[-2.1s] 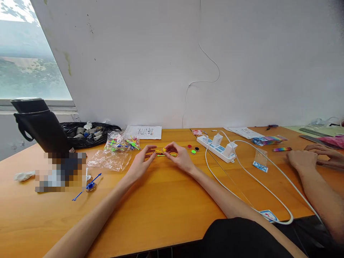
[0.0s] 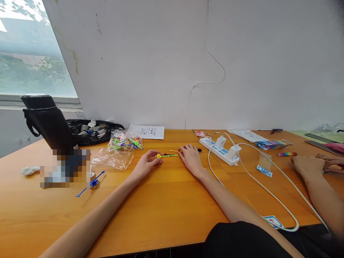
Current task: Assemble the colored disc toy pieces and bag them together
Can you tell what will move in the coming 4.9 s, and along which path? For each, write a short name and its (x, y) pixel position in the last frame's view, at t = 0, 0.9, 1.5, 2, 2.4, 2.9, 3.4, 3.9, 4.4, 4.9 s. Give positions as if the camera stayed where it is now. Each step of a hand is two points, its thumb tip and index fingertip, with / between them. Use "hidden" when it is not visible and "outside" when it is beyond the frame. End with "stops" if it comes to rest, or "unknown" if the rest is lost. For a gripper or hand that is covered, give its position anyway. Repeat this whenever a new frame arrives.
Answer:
yellow disc: (159, 156) (159, 155) (160, 156) (161, 157) (161, 157) (161, 156) (162, 159) (162, 159) (158, 161) (83, 169)
yellow arrow stick: (174, 150) (169, 155) (164, 157) (162, 158) (163, 157) (162, 157) (163, 160) (163, 160) (161, 160) (87, 166)
left hand: (163, 157)/(160, 155) (163, 157)/(161, 154) (164, 158)/(163, 155) (165, 159)/(163, 156) (165, 159)/(163, 156) (164, 158)/(163, 155) (164, 157)/(165, 156) (165, 158)/(166, 156) (158, 163)/(158, 158) (87, 172)/(86, 163)
right hand: (179, 152)/(179, 152) (168, 152)/(166, 151) (164, 157)/(164, 155) (163, 158)/(163, 157) (163, 157)/(165, 156) (163, 157)/(164, 152) (162, 158)/(160, 160) (162, 159)/(162, 160) (167, 153)/(163, 154) (165, 156)/(162, 156)

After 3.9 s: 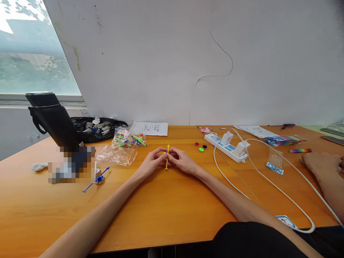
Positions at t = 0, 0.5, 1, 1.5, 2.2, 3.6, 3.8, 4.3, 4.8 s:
yellow disc: (167, 156) (162, 158) (88, 166) (89, 176) hidden (98, 171) stops
yellow arrow stick: (167, 157) (164, 156) (92, 162) (88, 175) hidden hidden hidden hidden hidden
green disc: (201, 149) (201, 149) (201, 149) (201, 149) hidden (165, 149) stops
green arrow stick: (175, 153) (175, 153) (175, 153) (175, 153) (175, 153) (175, 153) (173, 153) (172, 153) (161, 148)
left hand: (169, 154)/(170, 153) (162, 160)/(162, 155) (92, 169)/(91, 160) (89, 175)/(89, 175) (115, 157)/(114, 158) (167, 151)/(165, 154) (164, 150)/(161, 154) (163, 148)/(162, 152) (163, 148)/(162, 151)
right hand: (167, 156)/(167, 157) (172, 150)/(168, 151) (170, 153)/(167, 153) (170, 154)/(166, 154) (194, 145)/(192, 142) (182, 151)/(182, 152) (183, 152)/(182, 153) (182, 154)/(181, 153) (170, 154)/(172, 155)

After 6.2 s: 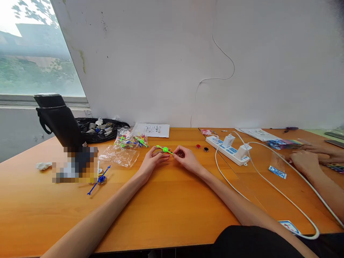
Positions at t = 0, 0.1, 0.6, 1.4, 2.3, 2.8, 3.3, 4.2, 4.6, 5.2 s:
green disc: (166, 149) (165, 149) (165, 151) (166, 152) (127, 174) (101, 189) (107, 180) hidden hidden (114, 178)
green arrow stick: (166, 150) (165, 150) (165, 151) (168, 153) (113, 184) (105, 190) (114, 176) (121, 170) (118, 168) (117, 175)
red disc: (198, 146) (198, 146) (198, 146) (198, 146) (198, 146) (198, 146) (198, 146) (198, 146) (198, 146) (182, 151)
left hand: (167, 152)/(165, 150) (168, 153)/(166, 149) (169, 153)/(168, 150) (169, 154)/(169, 151) (116, 173)/(114, 176) (109, 192)/(108, 187) (117, 180)/(112, 182) (122, 174)/(120, 171) (120, 174)/(118, 173) (129, 176)/(127, 170)
right hand: (173, 154)/(174, 156) (173, 155)/(174, 157) (171, 161)/(172, 161) (169, 162)/(170, 164) (169, 162)/(169, 164) (170, 163)/(169, 164) (170, 163)/(169, 165) (170, 163)/(169, 164) (174, 155)/(173, 157) (194, 149)/(190, 150)

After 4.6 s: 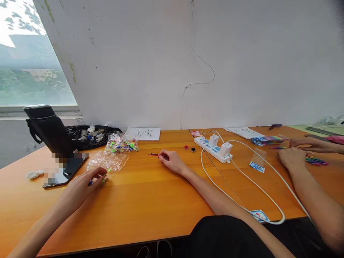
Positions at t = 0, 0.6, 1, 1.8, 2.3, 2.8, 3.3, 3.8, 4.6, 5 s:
green arrow stick: (107, 171) (104, 178) (100, 178) stops
red disc: (186, 147) (171, 152) (160, 156) (152, 155) (148, 153) (147, 153) (150, 155) (156, 155) (152, 153) (154, 154)
red arrow stick: (153, 155) (153, 155) (152, 156) (152, 158) (153, 160) (153, 160) (151, 151) (146, 154) stops
left hand: (107, 177)/(106, 176) (115, 178)/(114, 173) (160, 164)/(161, 159) (151, 158)/(150, 156) (147, 153)/(147, 150) (146, 153)/(148, 150) (149, 154)/(150, 150) (153, 156)/(155, 152) (151, 154)/(153, 151) (151, 154)/(152, 149)
right hand: (161, 157)/(160, 158) (181, 150)/(178, 151) (157, 158)/(158, 154) (163, 158)/(162, 158) (165, 158)/(165, 159) (164, 158)/(165, 159) (158, 154)/(160, 156) (156, 157)/(158, 160) (154, 159)/(156, 164) (155, 157)/(157, 162)

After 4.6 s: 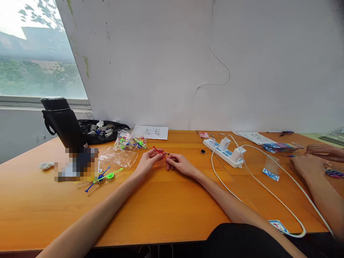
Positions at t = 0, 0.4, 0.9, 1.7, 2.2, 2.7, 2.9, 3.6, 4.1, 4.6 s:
red disc: (161, 152) (162, 154) (167, 158) (151, 172) (86, 170) hidden hidden hidden hidden hidden
red arrow stick: (160, 152) (162, 153) (168, 157) (150, 172) (87, 169) hidden hidden hidden hidden hidden
black disc: (203, 151) (203, 151) (203, 151) (203, 151) (203, 151) (203, 151) (203, 151) (184, 156) (169, 160) (158, 150)
left hand: (164, 153)/(164, 151) (164, 154)/(164, 149) (170, 162)/(170, 158) (151, 175)/(153, 172) (91, 171)/(90, 170) (102, 167)/(102, 161) (138, 158)/(140, 154) (169, 166)/(172, 165) (169, 161)/(169, 160) (158, 150)/(159, 148)
right hand: (166, 159)/(167, 165) (167, 157)/(168, 162) (173, 150)/(172, 155) (172, 152)/(170, 156) (171, 153)/(169, 158) (171, 154)/(169, 158) (171, 155)/(170, 159) (190, 153)/(187, 152) (169, 164)/(169, 156) (172, 159)/(170, 155)

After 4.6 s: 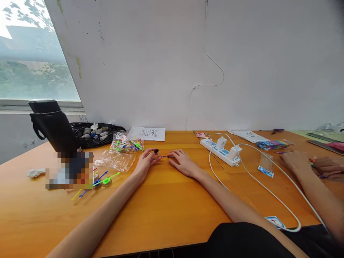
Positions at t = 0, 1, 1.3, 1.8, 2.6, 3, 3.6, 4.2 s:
black disc: (156, 151) (164, 154) (163, 153) (164, 156) stops
black arrow stick: (165, 156) (170, 155) (168, 150) (162, 154) stops
left hand: (156, 151)/(157, 150) (165, 156)/(165, 151) (165, 156)/(165, 152) (167, 159)/(167, 154) (167, 157)/(170, 154) (167, 157)/(169, 154) (166, 156)/(169, 155) (167, 158)/(171, 157)
right hand: (171, 160)/(168, 156) (172, 153)/(171, 154) (172, 152)/(172, 152) (168, 157)/(168, 158) (167, 158)/(163, 156) stops

